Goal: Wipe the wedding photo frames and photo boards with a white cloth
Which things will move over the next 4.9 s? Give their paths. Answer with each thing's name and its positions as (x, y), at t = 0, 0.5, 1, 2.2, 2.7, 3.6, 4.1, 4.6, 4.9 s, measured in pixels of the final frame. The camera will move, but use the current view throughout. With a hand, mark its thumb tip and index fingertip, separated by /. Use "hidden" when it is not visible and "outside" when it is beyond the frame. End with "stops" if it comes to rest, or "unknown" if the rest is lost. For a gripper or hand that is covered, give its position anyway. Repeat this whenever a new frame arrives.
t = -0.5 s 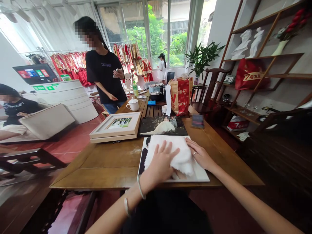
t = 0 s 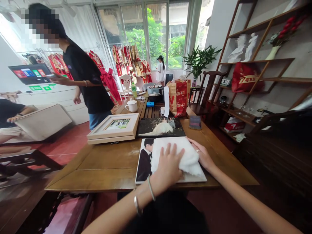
white cloth: (175, 155) (172, 168) (158, 144) (153, 157) (153, 148) (156, 166) (154, 154) (162, 159) (163, 147)
left hand: (179, 170)/(185, 150) (173, 187)/(182, 161) (158, 157)/(165, 140) (144, 176)/(161, 152) (150, 164)/(159, 145) (150, 184)/(164, 161) (147, 167)/(162, 150) (157, 175)/(168, 152) (162, 162)/(170, 143)
right hand: (191, 143)/(186, 138) (186, 148)/(182, 139) (186, 149)/(181, 142) (184, 149)/(180, 142) stops

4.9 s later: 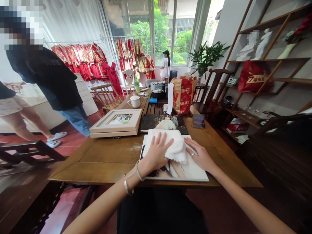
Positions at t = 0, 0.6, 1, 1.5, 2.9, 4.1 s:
white cloth: (166, 144) (175, 162) (173, 148) (181, 166) (167, 168) (149, 177)
left hand: (164, 159)/(174, 141) (177, 183)/(182, 155) (177, 162)/(180, 143) (189, 183)/(185, 156) (162, 187)/(177, 161) (134, 199)/(161, 167)

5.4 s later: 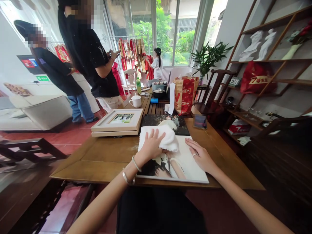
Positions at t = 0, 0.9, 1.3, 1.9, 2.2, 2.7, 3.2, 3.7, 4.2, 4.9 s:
white cloth: (158, 138) (169, 138) (182, 182) (169, 139) (167, 156) (158, 142) (157, 177) (158, 142) (160, 178) (160, 145)
left hand: (158, 149)/(165, 134) (168, 149)/(177, 135) (187, 205)/(191, 169) (173, 149)/(175, 134) (166, 169)/(175, 148) (157, 153)/(167, 138) (142, 198)/(167, 168) (155, 153)/(165, 138) (146, 202)/(169, 167) (153, 160)/(168, 141)

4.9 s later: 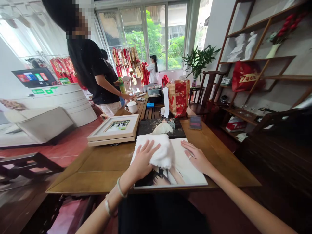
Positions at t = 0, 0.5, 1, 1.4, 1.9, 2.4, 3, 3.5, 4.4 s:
white cloth: (152, 150) (158, 163) (162, 166) (163, 162) (163, 172) (154, 153) (165, 182) (156, 149) (151, 150)
left hand: (146, 166)/(160, 146) (152, 177)/(166, 154) (159, 186)/(170, 158) (161, 179)/(170, 153) (161, 191)/(170, 162) (154, 168)/(159, 147) (166, 206)/(172, 169) (158, 161)/(161, 143) (149, 163)/(158, 144)

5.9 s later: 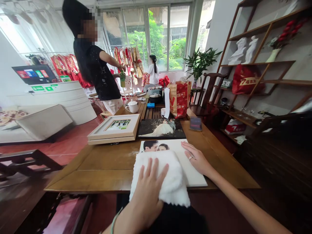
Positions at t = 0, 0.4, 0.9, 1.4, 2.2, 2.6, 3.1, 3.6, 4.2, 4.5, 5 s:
white cloth: (159, 175) (161, 147) (170, 157) (175, 162) (164, 150) (180, 180) (165, 160) (156, 153) (161, 177) (151, 146) (160, 195)
left hand: (152, 202)/(167, 166) (161, 160)/(169, 142) (171, 173)/(179, 151) (179, 179)/(182, 155) (169, 165)/(171, 145) (182, 203)/(189, 170) (161, 177)/(173, 153) (152, 169)/(165, 149) (149, 201)/(170, 169) (148, 161)/(157, 143) (152, 216)/(171, 182)
right hand: (185, 151)/(179, 144) (186, 153)/(179, 146) (188, 153)/(180, 144) (190, 147)/(183, 144) (186, 153)/(181, 146) stops

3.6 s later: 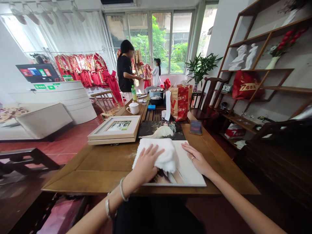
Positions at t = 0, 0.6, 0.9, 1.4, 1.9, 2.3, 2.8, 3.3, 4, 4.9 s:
white cloth: (156, 154) (159, 178) (150, 147) (158, 196) (153, 146) (152, 187) (152, 147) (168, 172) (179, 188) (158, 198)
left hand: (151, 170)/(164, 151) (147, 201)/(169, 170) (148, 162)/(157, 145) (149, 217)/(169, 183) (154, 158)/(160, 141) (146, 210)/(160, 175) (151, 160)/(158, 142) (167, 195)/(177, 164) (179, 212)/(189, 176) (145, 224)/(169, 181)

